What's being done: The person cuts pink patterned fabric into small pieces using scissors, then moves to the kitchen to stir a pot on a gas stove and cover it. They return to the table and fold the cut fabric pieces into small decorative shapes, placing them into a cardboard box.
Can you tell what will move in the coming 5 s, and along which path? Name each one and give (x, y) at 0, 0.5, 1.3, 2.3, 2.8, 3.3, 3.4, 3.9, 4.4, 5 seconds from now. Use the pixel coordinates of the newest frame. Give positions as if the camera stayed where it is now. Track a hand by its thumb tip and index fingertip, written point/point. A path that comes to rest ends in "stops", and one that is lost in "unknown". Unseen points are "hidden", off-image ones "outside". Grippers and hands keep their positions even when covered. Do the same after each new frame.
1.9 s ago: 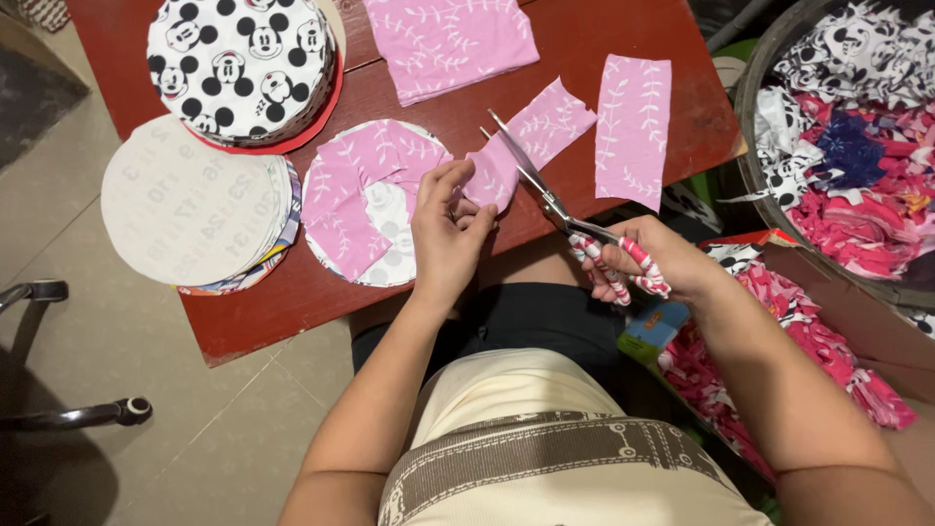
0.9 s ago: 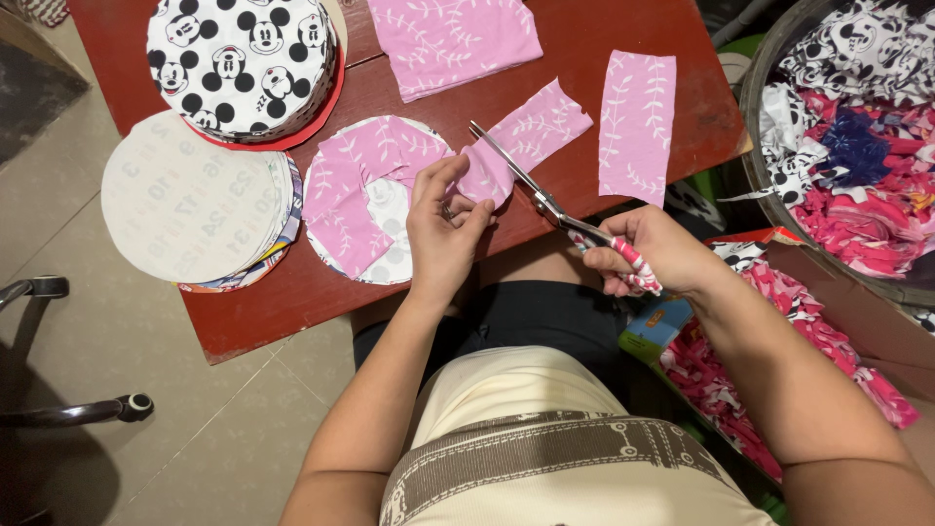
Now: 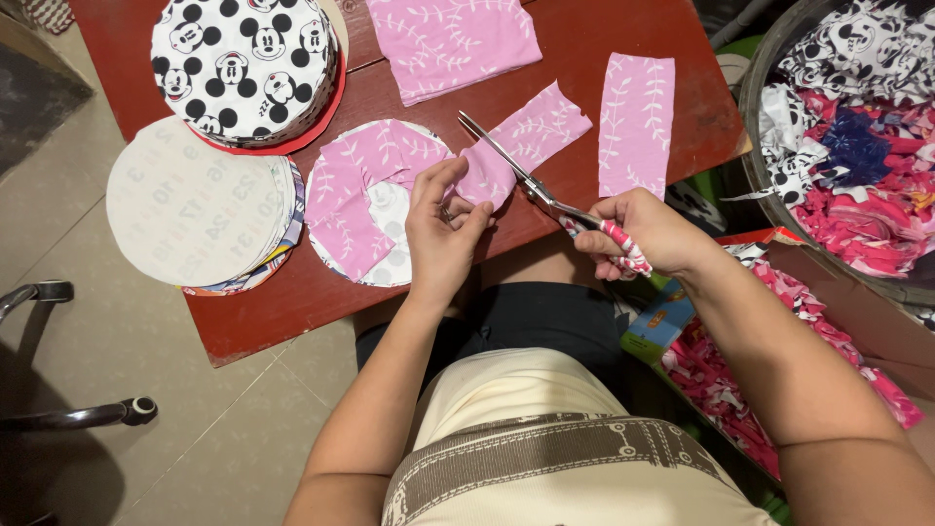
metal scissors with pink-and-white wrapped handles: (551, 202) (541, 193) (600, 192) (585, 265) (568, 249) (568, 252) (567, 252) (568, 253) (564, 242) (559, 238)
pink leaf-patterned fabric strip: (523, 143) (523, 143) (531, 135) (548, 142) (542, 173) (538, 173) (539, 173) (538, 168) (536, 168) (531, 171)
left hand: (487, 205)/(467, 160) (487, 207)/(468, 162) (508, 158)/(475, 141) (524, 152)/(510, 141) (516, 191)/(511, 174) (512, 192)/(508, 174) (513, 191)/(509, 174) (513, 188)/(508, 171) (513, 194)/(508, 173) (508, 195)/(503, 174)
right hand: (577, 239)/(584, 244) (570, 226)/(573, 237) (643, 237)/(610, 251) (631, 318)/(597, 323) (596, 291)/(577, 303) (592, 295)/(579, 309) (589, 294)/(581, 311) (584, 302)/(589, 314) (594, 281)/(580, 296) (589, 275)/(576, 292)

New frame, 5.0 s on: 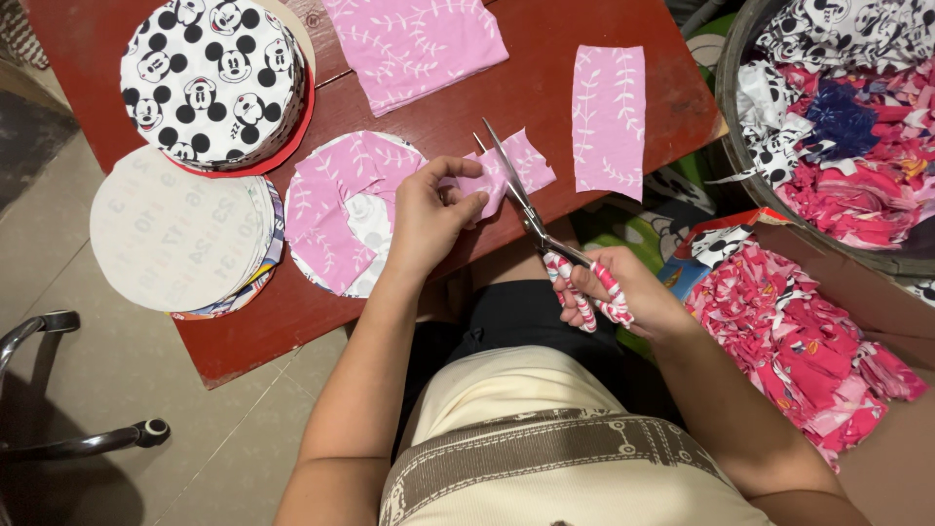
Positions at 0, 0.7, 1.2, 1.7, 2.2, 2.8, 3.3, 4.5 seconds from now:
metal scissors with pink-and-white wrapped handles: (541, 235) (543, 234) (538, 225) (535, 220) (532, 220) (533, 215) (573, 208) (586, 187)
pink leaf-patterned fabric strip: (505, 171) (505, 170) (505, 171) (503, 170) (504, 169) (519, 159) (519, 159) (471, 176)
left hand: (485, 197)/(478, 176) (483, 196)/(477, 175) (483, 198)/(476, 172) (481, 197)/(474, 171) (481, 198)/(474, 172) (471, 199)/(463, 175) (497, 148)/(477, 132) (532, 228)/(506, 190)
right hand: (572, 270)/(562, 288) (564, 277)/(570, 288) (562, 260)/(558, 277) (556, 256)/(557, 272) (558, 253)/(553, 272) (554, 254)/(559, 268) (606, 255)/(590, 264) (586, 246)/(602, 247)

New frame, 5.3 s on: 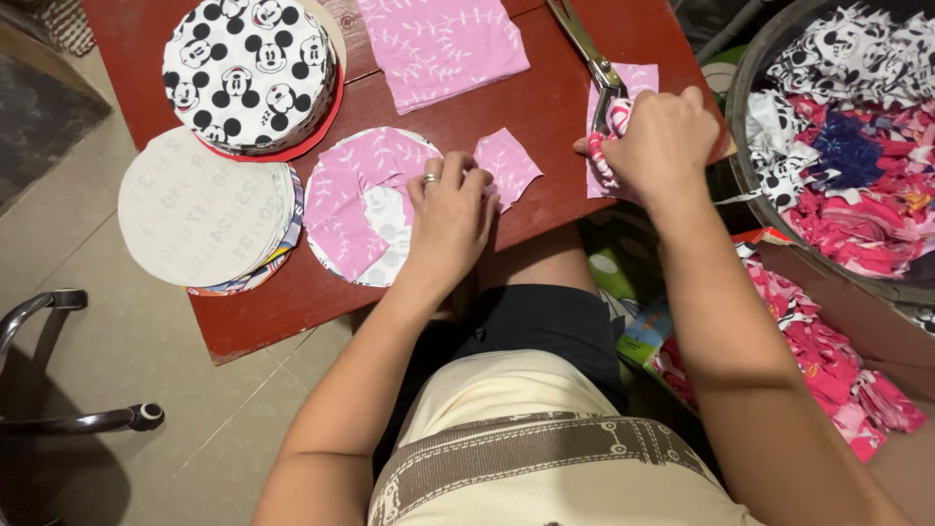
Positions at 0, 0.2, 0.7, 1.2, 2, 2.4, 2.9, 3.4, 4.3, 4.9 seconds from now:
pink leaf-patterned fabric strip: (505, 165) (502, 163) (506, 194) (510, 198) (514, 191) (513, 191) (517, 189) (519, 192) (596, 187) (598, 205)
small pink fabric piece: hidden hidden hidden hidden hidden hidden hidden hidden (553, 174) (540, 205)
left hand: (493, 199)/(488, 182) (521, 228)/(514, 195) (487, 223)/(481, 208) (501, 202)/(492, 174) (497, 192)/(481, 197) (494, 187)/(476, 194) (507, 191)/(486, 169) (512, 191)/(501, 168) (540, 179)/(551, 167) (540, 194)/(526, 167)
right hand: (580, 150)/(646, 127) (600, 157)/(643, 138) (524, 188)/(526, 179) (513, 191)/(521, 180) (524, 178)/(537, 144) (517, 178)/(538, 141) (516, 188)/(533, 166) (515, 192)/(532, 175) (616, 180)/(634, 153) (613, 199)/(626, 173)

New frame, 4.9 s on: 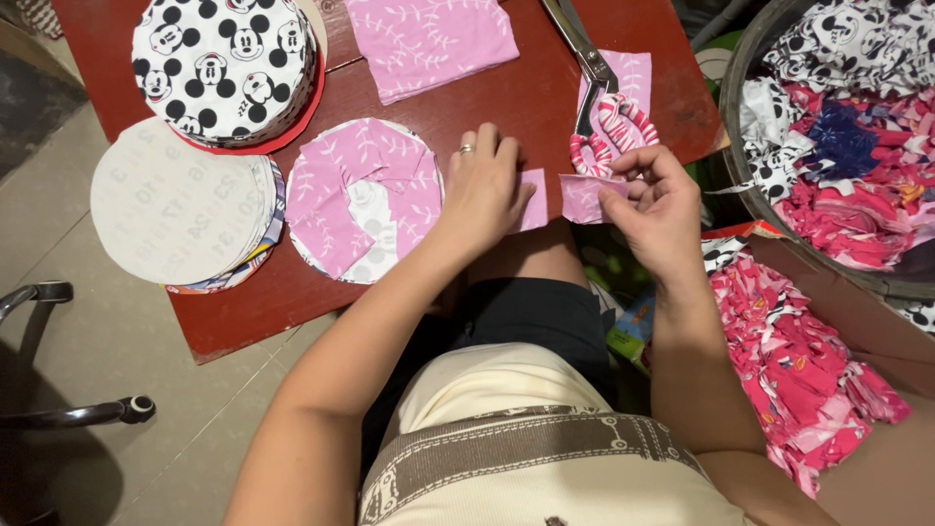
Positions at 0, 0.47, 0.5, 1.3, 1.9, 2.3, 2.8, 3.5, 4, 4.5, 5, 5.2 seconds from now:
pink leaf-patterned fabric strip: (589, 199) (548, 208) (545, 207) (536, 209) (517, 217) (479, 240) (437, 267) (372, 232) hidden hidden hidden hidden
small pink fabric piece: (530, 199) (540, 163) (541, 163) hidden hidden hidden hidden hidden hidden hidden hidden hidden
left hand: (529, 187)/(515, 159) (528, 170)/(517, 143) (530, 173)/(520, 141) (521, 213)/(526, 173) (499, 210)/(508, 196) (457, 239)/(458, 230) (423, 265)/(426, 261) (337, 254)/(336, 250) (182, 173)/(194, 179) outside outside outside
right hand: (604, 193)/(618, 167) (571, 211)/(592, 174) (564, 213)/(585, 177) (555, 206)/(579, 173) (533, 212)/(540, 173) (485, 218)/(488, 207) (428, 246)/(425, 233) (387, 162)/(375, 130) (216, 125)/(223, 119) outside outside outside

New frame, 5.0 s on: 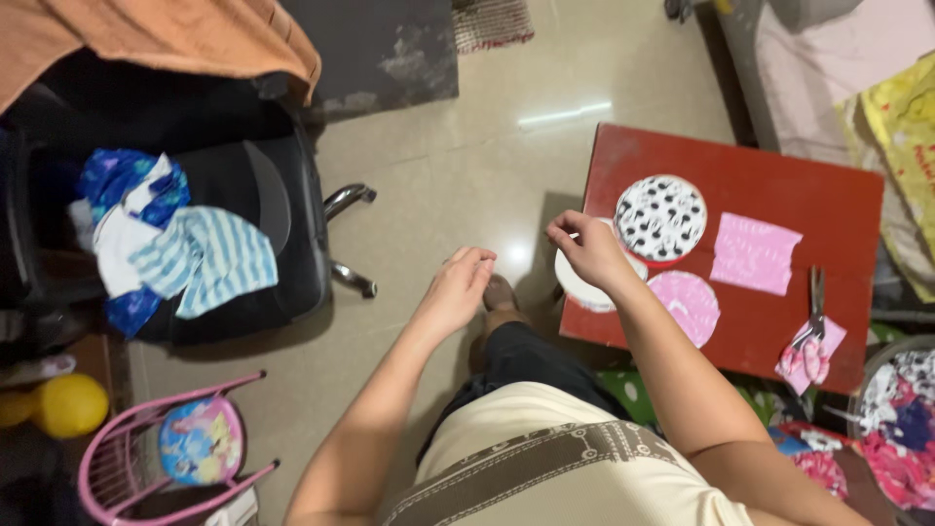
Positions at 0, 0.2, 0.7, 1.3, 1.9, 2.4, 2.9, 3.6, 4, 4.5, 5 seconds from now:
left hand: (488, 263)/(492, 259) (508, 178)/(511, 177) outside outside outside outside outside outside outside outside outside
right hand: (552, 231)/(554, 233) (594, 169)/(600, 171) outside outside outside outside outside outside outside outside outside

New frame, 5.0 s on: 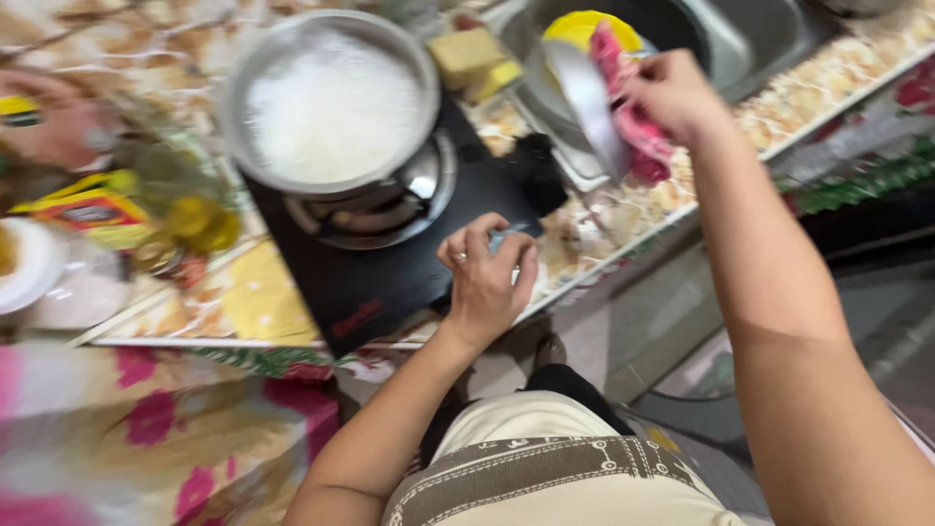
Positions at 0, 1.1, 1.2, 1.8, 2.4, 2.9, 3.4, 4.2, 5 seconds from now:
red floral potholder cloth: (631, 105) (663, 170) stops
aluminum pot lid: (592, 108) (651, 168) stops
metal fork: hidden hidden hidden hidden hidden outside (549, 99) (357, 106) hidden
left hand: (531, 254)/(532, 247) (726, 116)/(724, 110) (747, 91)/(746, 84) outside outside outside (578, 149)/(556, 141) (503, 270)/(502, 274) (491, 220)/(488, 227)
right hand: (627, 86)/(627, 87) (710, 91)/(718, 92) (744, 47)/(751, 49) outside outside outside (605, 77)/(589, 78) (372, 57)/(361, 77) (289, 41)/(285, 53)

